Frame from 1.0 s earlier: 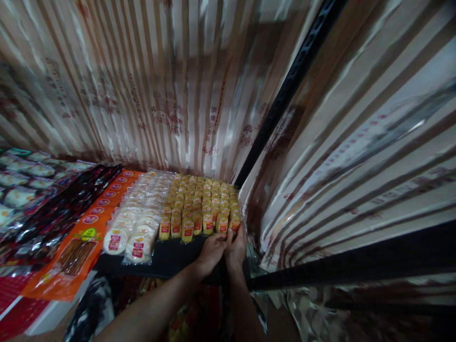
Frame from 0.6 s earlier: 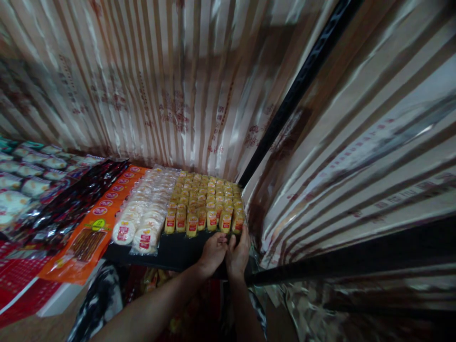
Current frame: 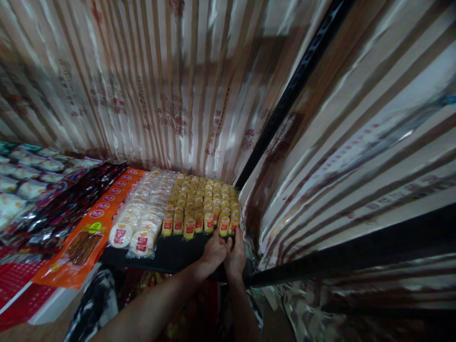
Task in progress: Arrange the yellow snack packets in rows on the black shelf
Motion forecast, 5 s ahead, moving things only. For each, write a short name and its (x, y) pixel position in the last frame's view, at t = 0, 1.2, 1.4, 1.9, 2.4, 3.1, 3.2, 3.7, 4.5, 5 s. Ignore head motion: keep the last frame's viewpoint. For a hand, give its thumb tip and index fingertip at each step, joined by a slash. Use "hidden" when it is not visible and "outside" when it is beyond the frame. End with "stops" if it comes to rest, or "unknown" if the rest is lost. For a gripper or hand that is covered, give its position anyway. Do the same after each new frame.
yellow snack packet with red label: hidden hidden hidden hidden hidden (177, 292) (181, 286) (198, 229) (216, 216) (217, 220)
left hand: (224, 243)/(221, 232) (216, 257)/(222, 252) (200, 287)/(208, 289) unknown
right hand: (231, 239)/(237, 228) (232, 245)/(237, 230) (224, 260)/(227, 245) (188, 305)/(183, 300) (182, 304)/(178, 298) (182, 308)/(182, 292) (188, 300)/(187, 285) (208, 243)/(208, 228) (202, 244)/(204, 230) (209, 243)/(209, 231)

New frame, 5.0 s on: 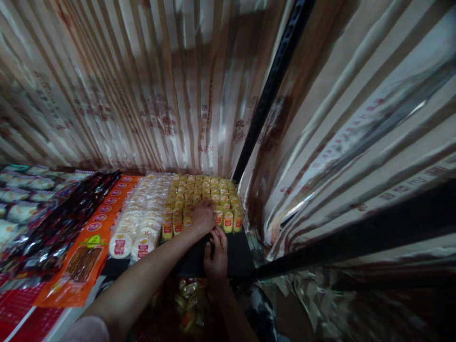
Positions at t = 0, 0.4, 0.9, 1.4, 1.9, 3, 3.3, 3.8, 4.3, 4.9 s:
yellow snack packet with red label: hidden hidden hidden hidden hidden hidden hidden hidden (185, 300) (209, 267)
left hand: (215, 213)/(217, 206) (217, 213)/(217, 206) (217, 215)/(217, 207) (215, 213)/(217, 208) (217, 223)/(224, 217) (187, 317)/(185, 315) (183, 324)/(187, 320) (183, 319)/(185, 303) (181, 312)/(185, 301) (203, 276)/(205, 267)
right hand: (212, 242)/(210, 229) (223, 242)/(221, 230) (227, 233)/(235, 219) (227, 234)/(233, 218) (232, 237)/(235, 220) (184, 313)/(180, 309) unknown

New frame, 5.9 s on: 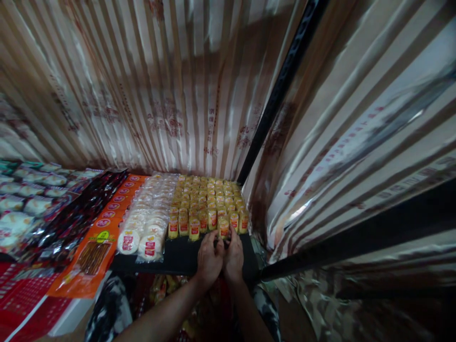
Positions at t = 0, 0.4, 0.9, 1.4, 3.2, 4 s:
left hand: (218, 243)/(220, 233) (219, 240)/(221, 232) (220, 241)/(222, 232) (217, 244)/(221, 238) (173, 304)/(176, 288) (168, 312)/(175, 305)

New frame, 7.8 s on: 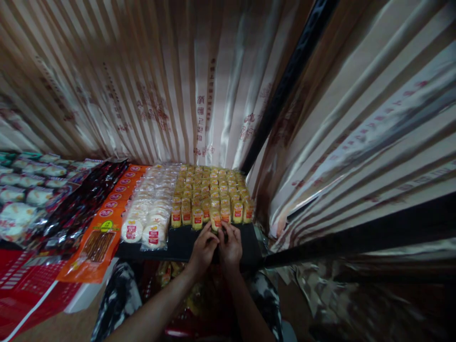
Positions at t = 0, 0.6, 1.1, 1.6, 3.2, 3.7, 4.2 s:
right hand: (222, 230)/(221, 224) (226, 232)/(221, 229) (224, 234)/(220, 228) (231, 237)/(226, 229) (201, 275)/(193, 274) (199, 282)/(193, 280) (193, 290)/(192, 272)

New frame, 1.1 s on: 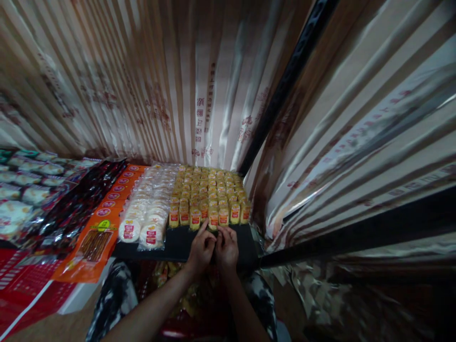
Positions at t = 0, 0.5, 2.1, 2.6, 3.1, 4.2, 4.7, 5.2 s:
yellow snack packet with red label: hidden hidden hidden (183, 280) (182, 276) (238, 224) (238, 217) (236, 220)
right hand: (221, 234)/(217, 229) (228, 237)/(223, 229) (197, 275)/(190, 275) (195, 282)/(190, 280) (190, 289)/(189, 271) (236, 230)/(244, 224) (238, 229)/(240, 225) (243, 232)/(241, 225)

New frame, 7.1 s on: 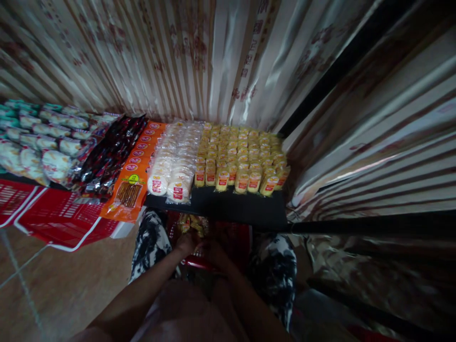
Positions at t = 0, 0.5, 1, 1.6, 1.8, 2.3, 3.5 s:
yellow snack packet with red label: hidden hidden (209, 240) (263, 211) (278, 200) (296, 186) (286, 184)
left hand: (196, 244)/(197, 242) (192, 245)/(198, 241) (203, 242)/(211, 241) (265, 211)/(264, 203) (282, 199)/(279, 187) (298, 189)/(299, 186) unknown
right hand: (203, 250)/(197, 250) (204, 252)/(200, 235) (212, 263)/(211, 243) (262, 225)/(271, 214) (274, 224)/(289, 211) unknown

